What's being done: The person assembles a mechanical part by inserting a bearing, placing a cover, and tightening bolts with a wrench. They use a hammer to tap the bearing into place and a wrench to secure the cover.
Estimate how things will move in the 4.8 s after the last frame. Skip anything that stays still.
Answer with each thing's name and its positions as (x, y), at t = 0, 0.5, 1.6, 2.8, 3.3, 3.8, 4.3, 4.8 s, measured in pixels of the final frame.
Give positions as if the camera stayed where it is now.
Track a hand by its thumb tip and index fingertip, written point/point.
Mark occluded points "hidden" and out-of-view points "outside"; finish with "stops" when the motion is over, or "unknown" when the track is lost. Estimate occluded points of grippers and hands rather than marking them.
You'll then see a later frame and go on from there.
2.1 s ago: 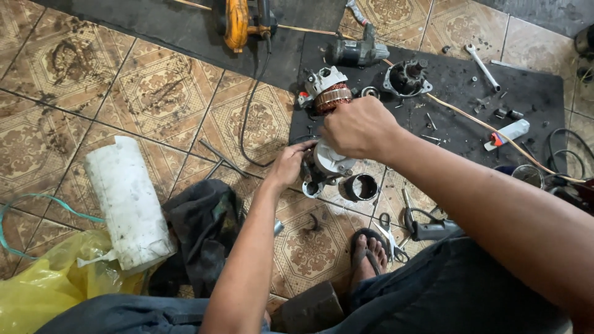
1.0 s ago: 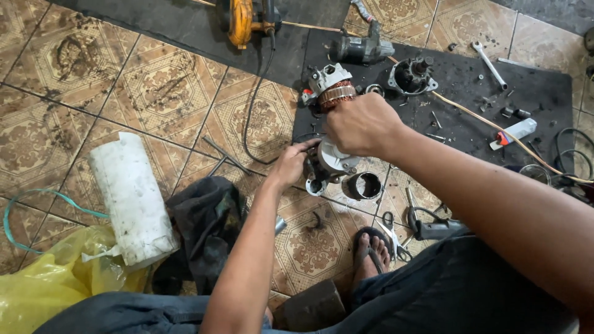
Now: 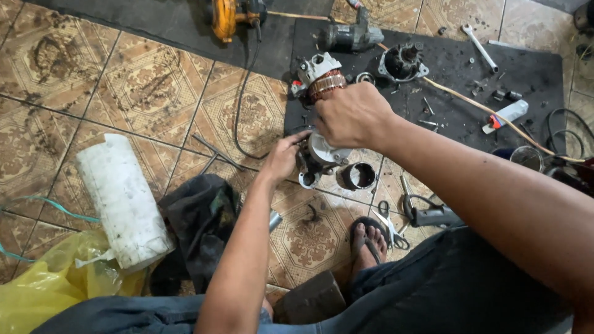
T-handle socket wrench: hidden hidden hidden (405, 99) (377, 122) (367, 131) (384, 126) (377, 132)
starter motor with silver end cover: (322, 156) (334, 147) (341, 160) stops
left hand: (296, 150)/(311, 136) (288, 145)/(301, 133) (283, 139)/(296, 124) (329, 158)/(336, 141) (340, 166)/(345, 152) (367, 151)/(369, 142) (380, 132)/(374, 143) (372, 143)/(375, 148)
right hand: (313, 123)/(341, 124) (500, 173)/(499, 165) (476, 261)/(482, 253) (402, 106)/(397, 107) (373, 132)/(363, 106) (369, 130)/(353, 96) (425, 107)/(360, 103) (458, 132)/(467, 140)

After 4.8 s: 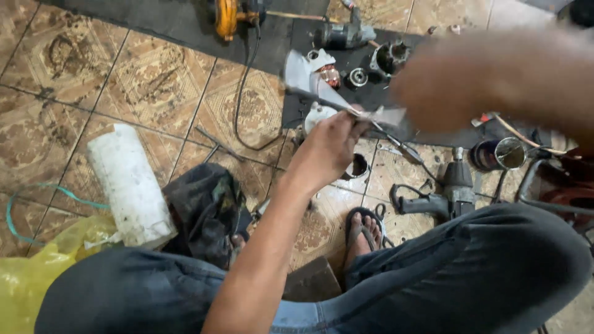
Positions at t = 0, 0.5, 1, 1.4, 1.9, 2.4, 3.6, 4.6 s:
T-handle socket wrench: (362, 114) (366, 109) (357, 116) (369, 116) (366, 126) (375, 94) (363, 116) (341, 68)
left hand: (359, 127)/(363, 132) (365, 118)/(365, 138) (350, 132)/(358, 125) (354, 135)/(354, 121) (353, 139)/(366, 138) (342, 146)/(356, 145) (359, 135)/(356, 143) (339, 140)/(338, 81)
right hand: (432, 109)/(441, 118) (416, 71)/(421, 81) (378, 101)/(329, 95) (432, 85)/(445, 91) (363, 84)/(370, 80) (366, 144)/(365, 161) (403, 131)/(370, 119) (385, 109)/(366, 105)

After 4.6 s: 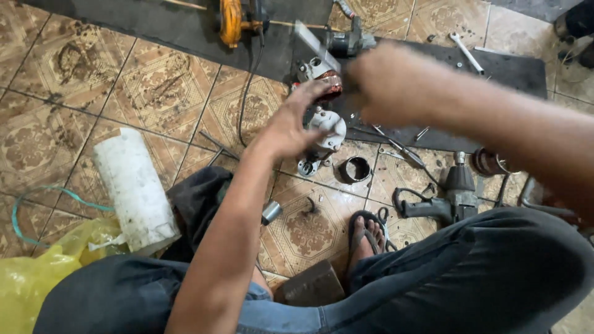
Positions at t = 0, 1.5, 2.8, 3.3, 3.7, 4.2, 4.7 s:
T-handle socket wrench: (332, 65) (323, 62) (327, 76) (332, 77) (345, 91) (319, 71) (353, 89)
left hand: (333, 136)/(331, 79) (332, 79)/(333, 94) (335, 89)/(333, 107) (336, 88)/(340, 96) (331, 94)/(336, 85) (334, 101)/(343, 98) (350, 173)/(340, 101)
right hand: (377, 104)/(358, 101) (314, 39)/(296, 55) (353, 36)/(326, 34) (350, 64)/(332, 45) (334, 60)/(354, 59) (331, 78)/(361, 77) (362, 99)/(378, 93)

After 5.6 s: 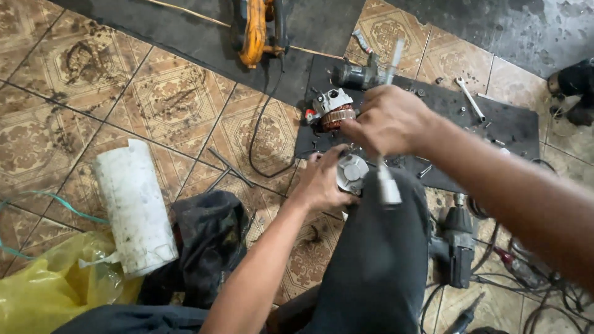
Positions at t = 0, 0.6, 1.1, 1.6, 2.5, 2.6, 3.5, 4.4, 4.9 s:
T-handle socket wrench: (382, 139) (393, 142) (390, 138) (377, 132) (419, 177) (415, 177) (412, 184) (368, 174) (366, 174)
starter motor with silver end cover: (349, 174) (355, 178) (353, 180) (354, 171) (350, 169) (352, 172) (352, 174) (341, 172) (337, 176)
left hand: (359, 204)/(348, 147) (369, 205)/(353, 147) (366, 204)/(349, 146) (366, 206)/(345, 149) (363, 196)/(347, 143) (365, 197)/(348, 143) (356, 196)/(349, 147) (350, 192)/(338, 146) (342, 199)/(335, 149)
right hand: (351, 126)/(366, 132) (375, 146)/(391, 142) (371, 151)/(381, 135) (343, 136)/(368, 133) (394, 178)/(409, 176) (395, 180)/(402, 177) (399, 198)/(409, 186) (366, 166)/(376, 173) (357, 173)/(369, 183)

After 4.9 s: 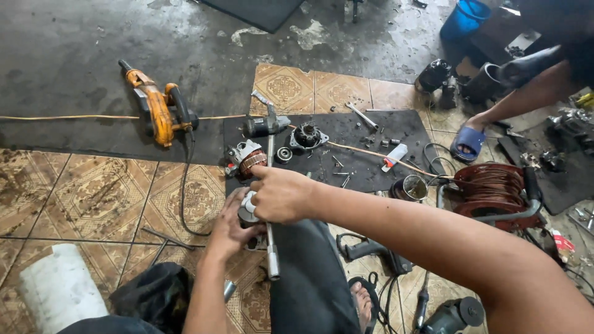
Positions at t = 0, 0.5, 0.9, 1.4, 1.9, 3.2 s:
T-handle socket wrench: (270, 204) (261, 210) (268, 206) (264, 208) (265, 214) (270, 182)
left hand: (267, 233)/(249, 192) (267, 226)/(251, 195) (268, 232)/(248, 197) (265, 228)/(251, 192) (274, 230)/(249, 193) (279, 229)/(241, 188)
right hand: (262, 206)/(275, 211) (258, 209)/(266, 211) (267, 209)/(271, 210) (266, 210)/(278, 215) (262, 219)/(277, 219) (255, 185)/(272, 187)

